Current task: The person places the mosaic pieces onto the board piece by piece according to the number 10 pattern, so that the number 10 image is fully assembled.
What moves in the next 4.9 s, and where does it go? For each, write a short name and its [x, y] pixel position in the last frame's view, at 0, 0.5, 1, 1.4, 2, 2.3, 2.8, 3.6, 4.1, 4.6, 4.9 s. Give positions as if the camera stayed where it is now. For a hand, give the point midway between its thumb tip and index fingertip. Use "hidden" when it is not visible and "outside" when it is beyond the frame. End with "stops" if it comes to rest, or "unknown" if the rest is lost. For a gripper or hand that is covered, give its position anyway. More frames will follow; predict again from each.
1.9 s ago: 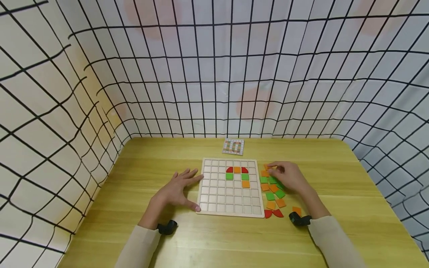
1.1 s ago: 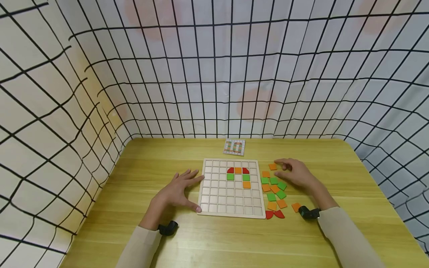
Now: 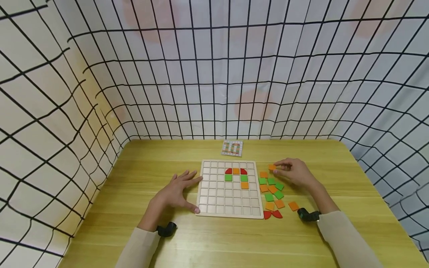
orange square tile: [272, 167] [266, 171] [246, 176] [235, 180] [229, 184] stops
right hand: [276, 169] [268, 172] [250, 177] [239, 182] [233, 184] [232, 185] [232, 185] [252, 182] [270, 180] [281, 179] [285, 177]

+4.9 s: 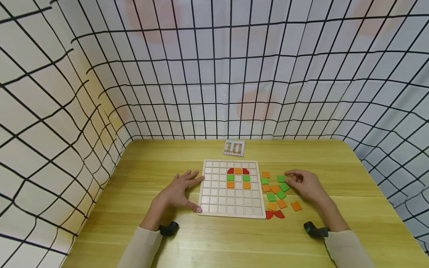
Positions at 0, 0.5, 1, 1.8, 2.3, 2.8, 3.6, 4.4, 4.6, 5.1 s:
green square tile: [281, 179] [283, 178] [282, 177] [270, 178] [256, 186] [249, 193] stops
right hand: [287, 177] [288, 177] [287, 177] [275, 180] [261, 188] [254, 193] [253, 193] [281, 183] [285, 183] [290, 182]

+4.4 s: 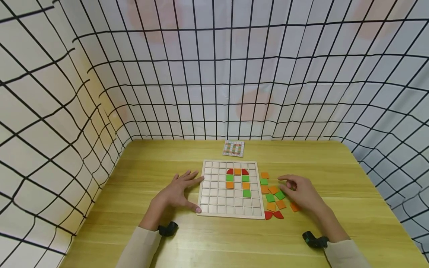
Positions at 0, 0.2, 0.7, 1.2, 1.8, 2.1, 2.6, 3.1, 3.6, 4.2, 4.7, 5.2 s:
green square tile: [283, 186] [282, 186] [286, 186] [286, 185] [285, 183] [284, 179] [267, 181] [252, 185] [237, 189] [231, 192] stops
right hand: [281, 183] [284, 183] [289, 182] [288, 185] [288, 185] [286, 182] [271, 183] [255, 187] [240, 191] [235, 193] stops

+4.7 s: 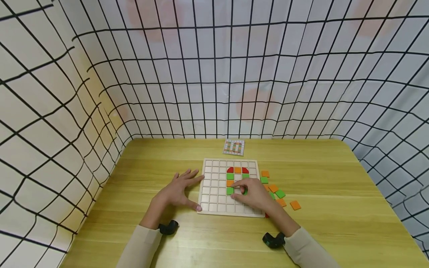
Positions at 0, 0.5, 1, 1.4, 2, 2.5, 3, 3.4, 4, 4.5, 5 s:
red quarter-circle tile: [278, 213] [278, 213] [278, 213] [278, 213] [278, 213] [280, 212] [281, 211] [280, 210] [280, 209] [278, 206] [264, 198]
right hand: [234, 192] [235, 192] [250, 187] [264, 185] [275, 199] [278, 209] [283, 212] [280, 210] [282, 209] [280, 207] [268, 199]

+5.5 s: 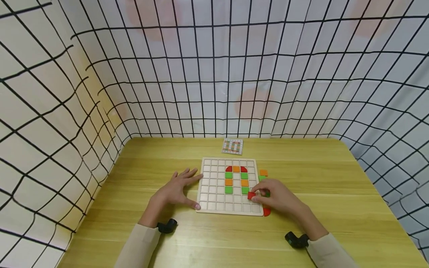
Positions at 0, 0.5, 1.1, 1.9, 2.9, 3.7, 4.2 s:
right hand: [255, 197] [250, 199] [247, 198] [267, 175] [271, 173] stops

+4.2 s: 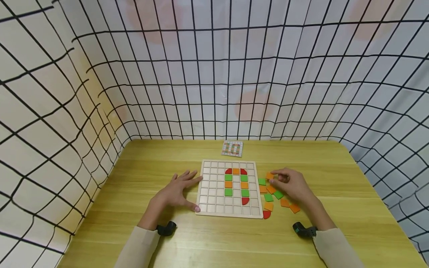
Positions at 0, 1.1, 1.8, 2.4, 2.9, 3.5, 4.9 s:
orange square tile: [270, 176] [238, 197] stops
red quarter-circle tile: [267, 214] [267, 214] [267, 214] [267, 214] [267, 214] [267, 212] [268, 204]
right hand: [272, 177] [241, 198] [240, 201] [251, 196] [263, 206] [268, 211] [272, 205]

